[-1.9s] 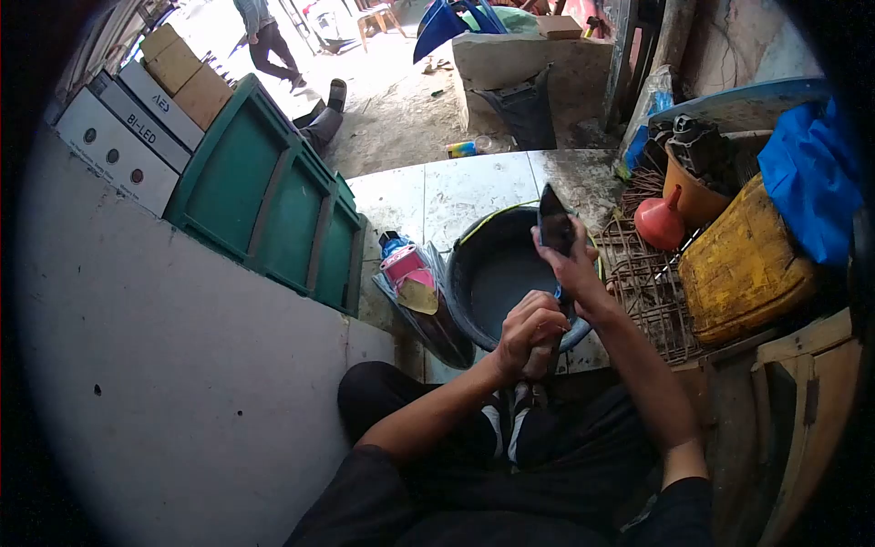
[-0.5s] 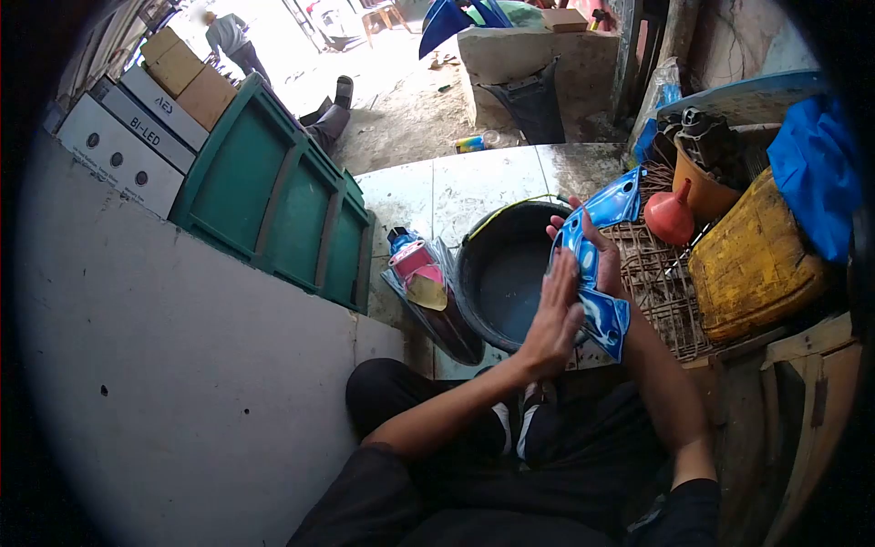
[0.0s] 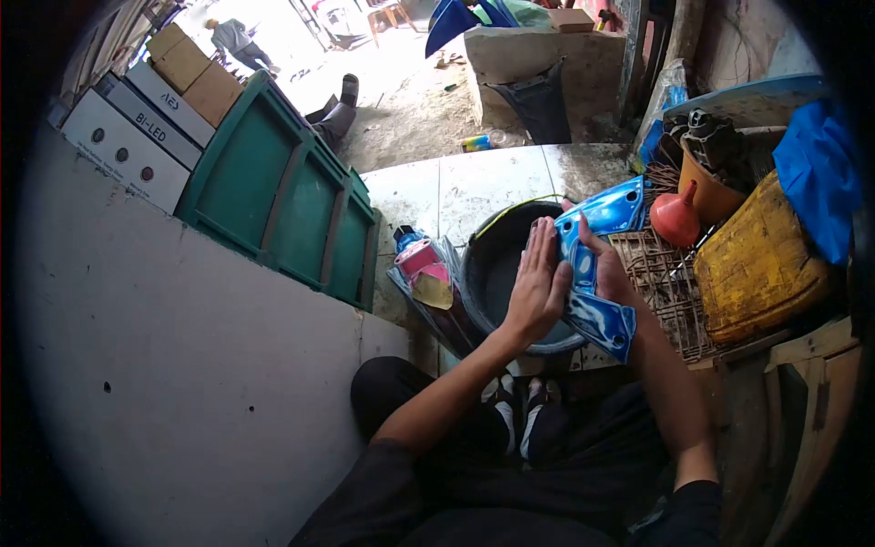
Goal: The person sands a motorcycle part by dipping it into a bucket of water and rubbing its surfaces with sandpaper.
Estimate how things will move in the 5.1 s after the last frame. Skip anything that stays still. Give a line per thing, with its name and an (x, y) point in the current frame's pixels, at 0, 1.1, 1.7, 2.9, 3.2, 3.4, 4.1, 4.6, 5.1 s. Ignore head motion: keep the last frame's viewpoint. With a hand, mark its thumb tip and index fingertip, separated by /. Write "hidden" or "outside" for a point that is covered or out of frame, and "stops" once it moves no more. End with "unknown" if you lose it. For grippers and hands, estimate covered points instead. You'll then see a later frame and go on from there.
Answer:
blue plastic motorcycle cover: (581, 257) (573, 250) (580, 253) (567, 256) (571, 261) (570, 265) (582, 251) (570, 254) (531, 205)
small dark sandpaper piece: hidden hidden (540, 255) (529, 240) (537, 248) (537, 255) hidden hidden (462, 185)
left hand: (568, 266)/(549, 221) (570, 288)/(542, 250) (534, 263)/(541, 240) (539, 257)/(529, 230) (549, 275)/(539, 242) (552, 285)/(540, 249) (573, 298)/(562, 253) (544, 257)/(509, 223) (492, 185)/(483, 164)
right hand: (582, 216)/(562, 202) (571, 223)/(562, 197) (553, 239)/(548, 216) (569, 240)/(560, 219) (578, 236)/(566, 236) (574, 241)/(562, 243) (600, 229)/(567, 230) (612, 214)/(574, 213) (556, 249)/(571, 240)

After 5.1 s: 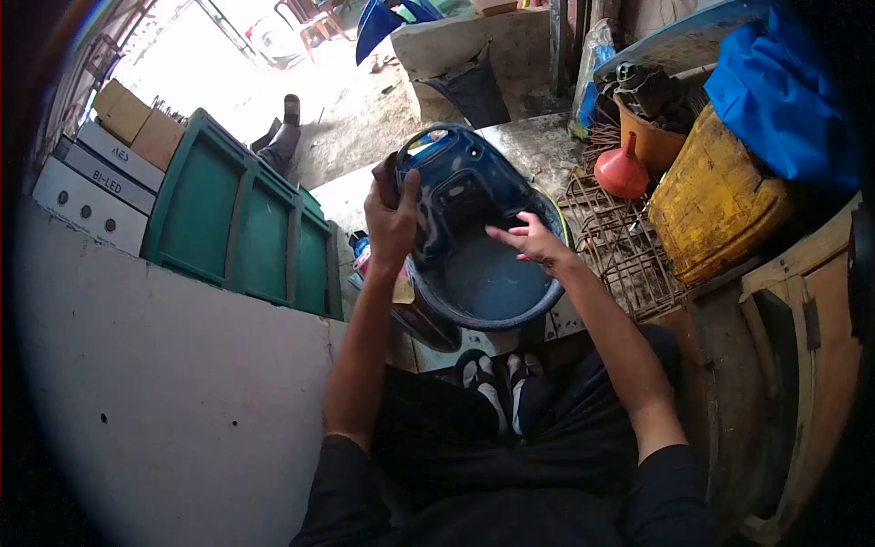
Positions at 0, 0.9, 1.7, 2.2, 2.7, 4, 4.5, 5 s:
blue plastic motorcycle cover: (455, 185) (484, 246) (505, 237) (514, 218) (524, 220) (503, 227) (513, 219) (515, 218)
small dark sandpaper piece: (387, 179) (463, 231) (415, 204) (453, 216) (489, 229) (441, 224) (452, 218) (472, 221)
left hand: (413, 173)/(404, 155) (473, 243)/(480, 220) (425, 210)/(421, 186) (530, 288)/(530, 247) (508, 260)/(498, 225) (457, 226)/(455, 228) (459, 232)/(452, 212) (483, 242)/(485, 216)
right hand: (496, 223)/(514, 213) (489, 232)/(478, 225) (523, 200)/(502, 205) (545, 205)/(524, 207) (543, 201)/(519, 196) (521, 213)/(508, 206) (528, 202)/(517, 199) (550, 200)/(520, 200)

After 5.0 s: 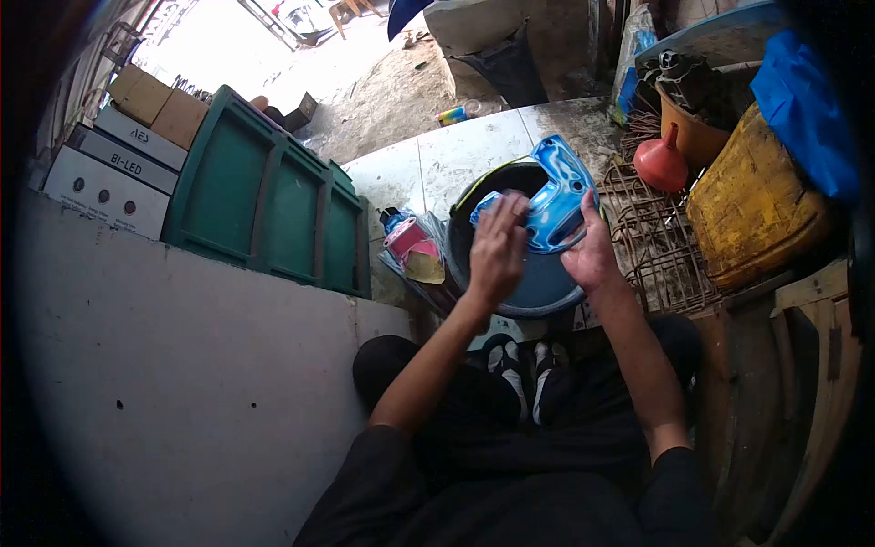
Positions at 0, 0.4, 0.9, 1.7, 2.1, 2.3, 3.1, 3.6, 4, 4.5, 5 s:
blue plastic motorcycle cover: (554, 205) (546, 202) (557, 201) (543, 200) (542, 202) (534, 218) (539, 204) (535, 207) (534, 205) (544, 210) (533, 206)
small dark sandpaper piece: (509, 205) (534, 225) (529, 215) (542, 228) (544, 233) (470, 193) (481, 191) (506, 218) (506, 216) (487, 199) (464, 196)
left hand: (519, 228)/(523, 201) (543, 252)/(556, 228) (540, 242)/(550, 217) (549, 260)/(561, 232) (548, 257)/(564, 238) (489, 211)/(489, 190) (488, 205)/(488, 184) (522, 235)/(510, 210) (524, 238)/(513, 211) (512, 220)/(492, 190) (483, 204)/(465, 185)
right hand: (590, 188)/(559, 186) (595, 195)/(562, 191) (596, 195)/(567, 189) (586, 202)/(561, 200) (582, 202)/(559, 201) (583, 196)/(562, 195) (570, 188)/(550, 190) (554, 196)/(540, 203) (559, 196)/(540, 202) (573, 190)/(550, 192) (568, 193)/(549, 193)

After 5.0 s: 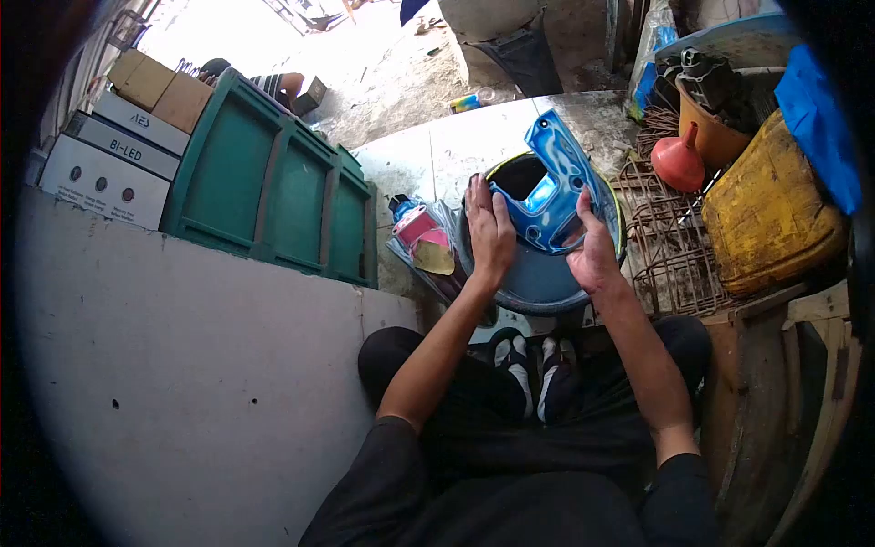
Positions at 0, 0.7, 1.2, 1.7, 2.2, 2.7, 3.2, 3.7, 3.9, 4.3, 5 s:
small dark sandpaper piece: (479, 186) (479, 198) (504, 217) (495, 205) (512, 216) (522, 226) (515, 208) (492, 202) (510, 204) (512, 200) (531, 205)
left hand: (498, 195)/(479, 175) (499, 196)/(475, 186) (529, 226)/(503, 208) (515, 205)/(494, 195) (536, 220)/(511, 205) (558, 241)/(522, 216) (542, 225)/(521, 197) (526, 216)/(507, 193) (535, 227)/(523, 201) (525, 216)/(519, 191) (550, 234)/(540, 195)
right hand: (588, 188)/(567, 187) (588, 192)/(570, 185) (584, 193)/(570, 187) (583, 191)/(563, 191) (578, 198)/(560, 204) (581, 198)/(564, 204) (581, 201)/(560, 200) (580, 200)/(559, 204) (581, 205)/(556, 206) (583, 208)/(553, 208) (603, 196)/(572, 190)

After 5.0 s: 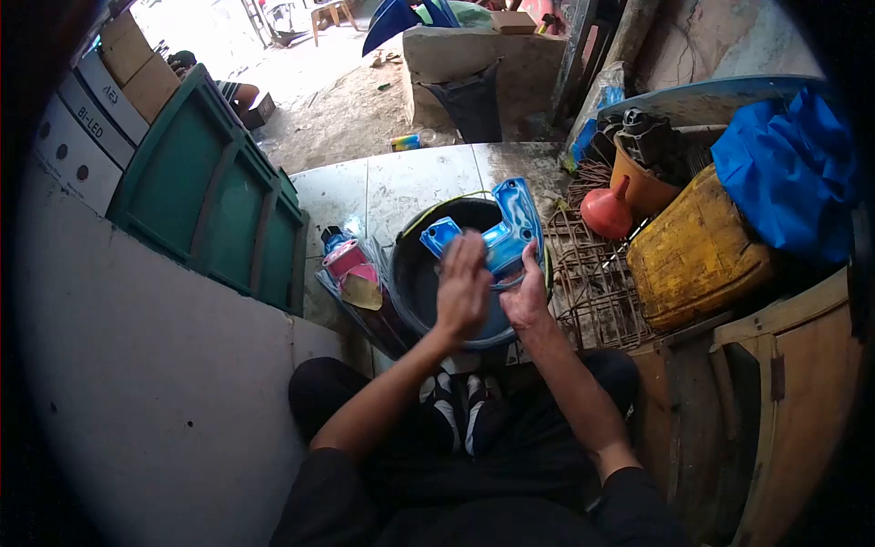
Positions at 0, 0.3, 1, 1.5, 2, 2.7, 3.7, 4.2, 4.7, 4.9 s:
blue plastic motorcycle cover: (502, 243) (501, 245) (498, 252) (500, 257) (488, 259) (510, 251) (496, 255) (489, 248) (468, 272) (480, 288)
small dark sandpaper piece: (468, 246) (471, 265) (473, 264) (469, 257) (427, 254) (477, 258) (486, 275) (490, 271) hidden hidden
left hand: (484, 273)/(477, 237) (498, 299)/(499, 263) (487, 283)/(486, 260) (486, 278)/(482, 251) (453, 250)/(442, 236) (497, 288)/(499, 258) (501, 308)/(510, 279) (495, 292)/(511, 275) (441, 238)/(444, 259) (453, 258)/(448, 282)
right hand: (535, 241)/(506, 234) (532, 245)/(500, 242) (522, 245)/(496, 247) (523, 248)/(496, 252) (524, 241)/(499, 242) (537, 234)/(513, 248) (537, 244)/(517, 250) (525, 245)/(510, 250) (472, 258)/(476, 273) (466, 264)/(479, 272)

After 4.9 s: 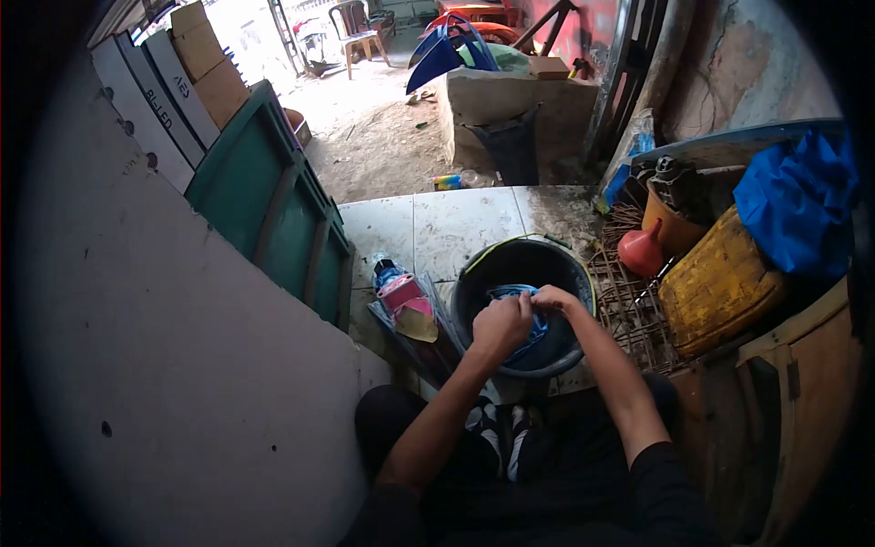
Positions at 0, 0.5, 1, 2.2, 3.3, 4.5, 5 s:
blue plastic motorcycle cover: (530, 323) (531, 337) (531, 350) (529, 272) (565, 285) (575, 309) (573, 305)
small dark sandpaper piece: hidden hidden hidden (504, 295) (545, 295) (551, 313) (528, 290)
left hand: (524, 293)/(515, 315) (529, 292)/(521, 304) (530, 301)/(520, 308) (515, 298)/(518, 296) (564, 319)/(557, 290) (576, 339)/(569, 309) (554, 302)/(533, 281)
right hand: (518, 300)/(529, 308) (528, 295)/(541, 302) (526, 298)/(540, 300) (541, 289)/(545, 288) (575, 301)/(565, 292) (599, 301)/(572, 293) (598, 298)/(574, 283)

